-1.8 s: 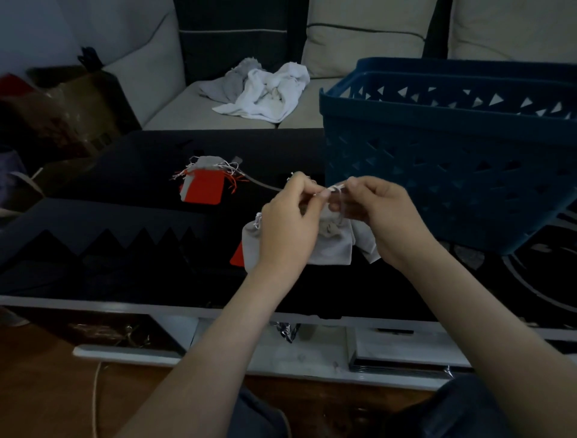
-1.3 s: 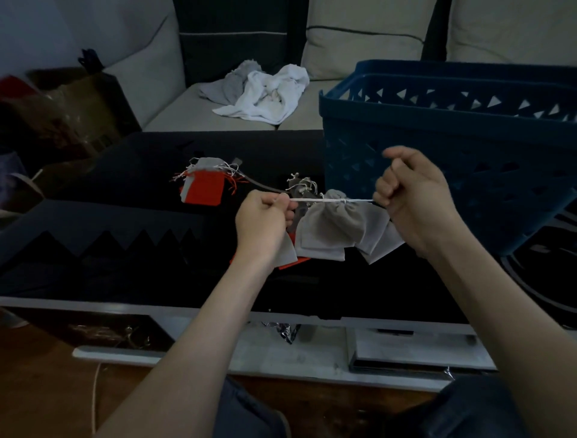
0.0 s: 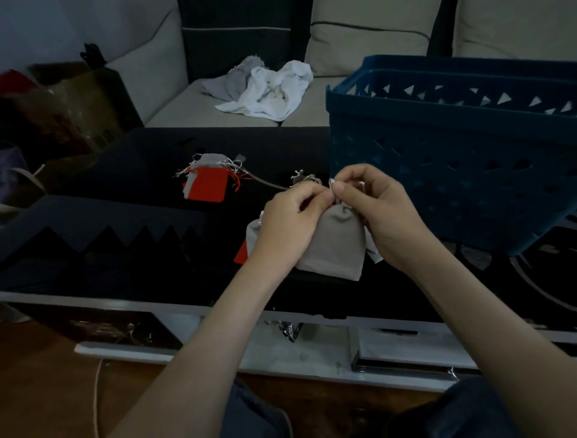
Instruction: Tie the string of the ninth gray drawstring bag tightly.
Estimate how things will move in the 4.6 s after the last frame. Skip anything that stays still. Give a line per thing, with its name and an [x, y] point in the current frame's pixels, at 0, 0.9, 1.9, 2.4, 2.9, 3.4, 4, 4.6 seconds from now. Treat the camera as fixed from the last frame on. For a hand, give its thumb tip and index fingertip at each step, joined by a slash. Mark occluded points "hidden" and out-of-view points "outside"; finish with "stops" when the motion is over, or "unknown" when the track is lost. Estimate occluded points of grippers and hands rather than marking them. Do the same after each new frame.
gray drawstring bag: [334, 244] [322, 241] [329, 240] [336, 243] [334, 242] [336, 252] [346, 253] [355, 253]
left hand: [333, 190]/[340, 200] [317, 186]/[332, 202] [325, 198]/[332, 208] [339, 196]/[336, 211] [323, 202]/[333, 215] [328, 197]/[337, 202] [329, 216]/[335, 216] [334, 210]/[336, 211]
right hand: [333, 185]/[331, 181] [321, 212]/[323, 199] [334, 211]/[322, 215] [335, 207]/[323, 185] [335, 201]/[336, 202] [321, 209]/[326, 221] [332, 214]/[334, 224] [334, 209]/[339, 216]

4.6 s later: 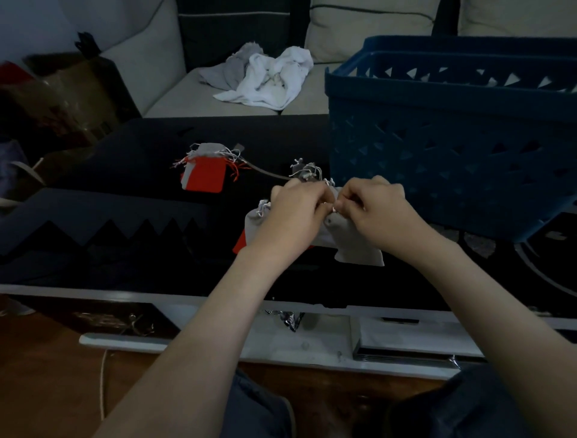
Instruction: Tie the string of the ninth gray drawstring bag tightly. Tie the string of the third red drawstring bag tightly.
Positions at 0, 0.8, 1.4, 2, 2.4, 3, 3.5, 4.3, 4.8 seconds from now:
gray drawstring bag: [355, 242] [357, 232] [345, 234] [354, 230] [339, 235] [327, 197] [272, 191] stops
red drawstring bag: [206, 174] [206, 174] [206, 174] [206, 174] [206, 174] [206, 174] [203, 167] [265, 134] [349, 189]
left hand: [334, 198]/[336, 199] [335, 197]/[336, 195] [331, 190]/[332, 190] [332, 191]/[327, 180] [330, 187]/[325, 192] [306, 156]/[301, 168] [243, 170]/[232, 168] [250, 144]/[253, 138] [323, 153]/[340, 184]
right hand: [333, 197]/[339, 204] [335, 194]/[337, 199] [344, 193]/[326, 193] [338, 193]/[335, 199] [335, 191]/[329, 198] [321, 162]/[312, 168] [273, 172]/[271, 159] [264, 131]/[255, 147] [345, 170]/[338, 170]

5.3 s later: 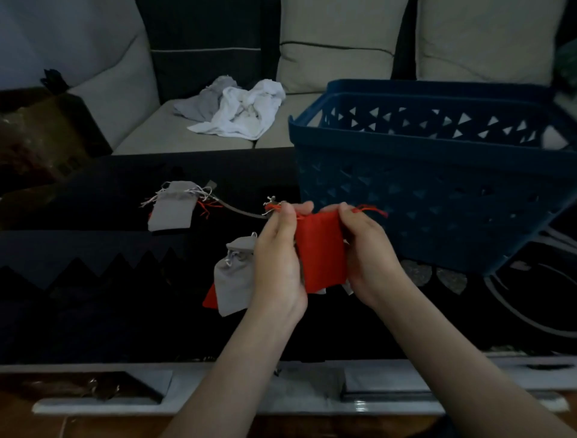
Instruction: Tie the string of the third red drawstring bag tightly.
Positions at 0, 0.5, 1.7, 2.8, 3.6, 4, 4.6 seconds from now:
red drawstring bag: [321, 250] [322, 279] [315, 281] [321, 285] [332, 248] [324, 257] [325, 257]
left hand: [289, 202]/[317, 210] [274, 212]/[300, 223] [292, 224]/[306, 239] [309, 229]/[309, 233] [298, 222]/[311, 232] [310, 226]/[311, 209] [308, 223]/[317, 230]
right hand: [339, 202]/[318, 214] [329, 203]/[320, 211] [300, 239]/[301, 219] [319, 234]/[312, 239] [323, 232]/[319, 214] [312, 236]/[308, 243] [317, 230]/[310, 233]

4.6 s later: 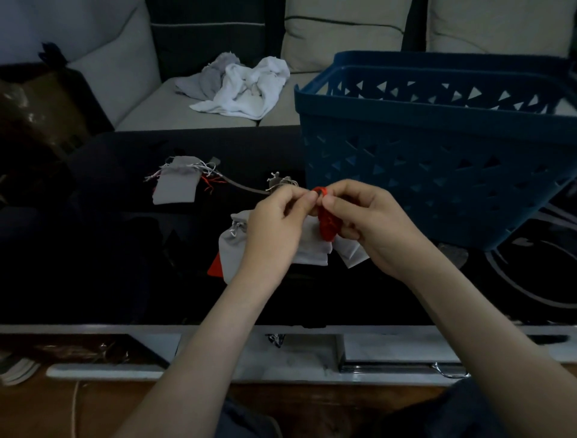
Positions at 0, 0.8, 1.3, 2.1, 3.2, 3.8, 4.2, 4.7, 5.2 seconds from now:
red drawstring bag: [329, 222] [329, 236] [307, 221] [308, 251] [316, 253] [305, 245] [299, 230] [322, 251] [327, 259]
left hand: [312, 192]/[321, 199] [326, 203]/[332, 212] [299, 183]/[318, 189] [307, 200]/[318, 207] [309, 201]/[321, 214] [306, 191]/[318, 196] [307, 188]/[313, 191] [315, 190]/[324, 193] [322, 219]/[326, 215]
right hand: [321, 199]/[314, 202] [323, 193]/[319, 191] [317, 201]/[311, 195] [318, 206]/[307, 211] [319, 202]/[309, 198] [314, 192]/[306, 205] [306, 207]/[302, 212] [317, 207]/[320, 218] [323, 219]/[324, 228]

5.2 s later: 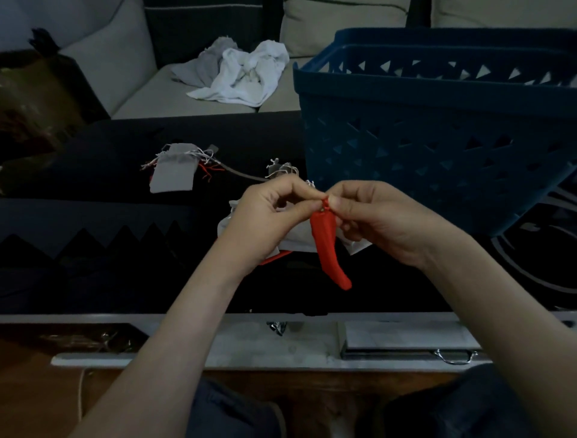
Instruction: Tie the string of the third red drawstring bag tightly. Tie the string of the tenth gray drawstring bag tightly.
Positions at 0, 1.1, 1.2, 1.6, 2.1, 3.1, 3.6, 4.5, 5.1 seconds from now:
red drawstring bag: [328, 246] [335, 248] [333, 246] [335, 237] [316, 223] [254, 203] [233, 196] stops
gray drawstring bag: [175, 169] [175, 169] [175, 169] [175, 169] [175, 169] [170, 162] [169, 153] [166, 159] [265, 188]
left hand: [322, 204]/[326, 199] [316, 206]/[315, 206] [317, 200]/[315, 199] [323, 190]/[321, 193] [297, 180]/[291, 198] [200, 181]/[184, 175] [170, 160]/[177, 161] [180, 172]/[188, 168] [220, 149]/[232, 185]
right hand: [324, 203]/[325, 213] [316, 205]/[318, 211] [324, 192]/[314, 195] [322, 194]/[316, 196] [327, 188]/[328, 196] [221, 161]/[227, 165] [204, 157]/[208, 174] [215, 179]/[211, 191] [263, 172]/[260, 163]

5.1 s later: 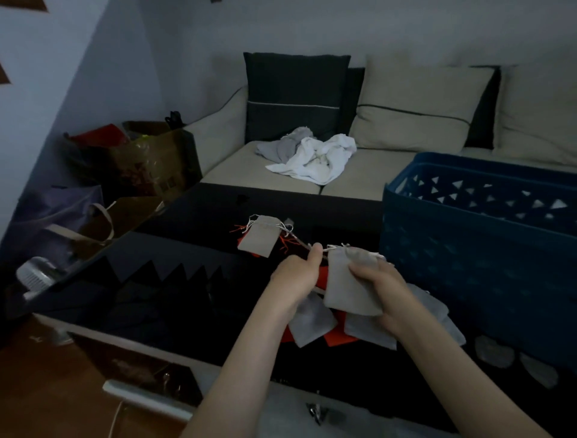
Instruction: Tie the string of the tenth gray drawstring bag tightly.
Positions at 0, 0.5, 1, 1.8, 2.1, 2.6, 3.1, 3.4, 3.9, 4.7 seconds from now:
gray drawstring bag: [352, 281] [390, 308] [400, 301] [409, 322] [407, 321] [406, 312] [410, 308] [407, 305] [402, 311] [410, 272]
left hand: [318, 240]/[317, 267] [364, 260]/[384, 267] [343, 253]/[362, 262] [403, 272]/[406, 312] [396, 266]/[408, 309] [392, 269]/[405, 295] [406, 287]/[414, 285] [387, 279]/[386, 282] [410, 275]/[406, 280] [358, 264]/[362, 284]
right hand: [346, 263]/[343, 253] [405, 266]/[373, 274] [442, 264]/[444, 271] [395, 286]/[390, 289] [403, 291]/[387, 273] [406, 287]/[403, 279] [416, 283]/[410, 268] [416, 276]/[403, 272] [407, 280]/[399, 291] [472, 247]/[484, 286]

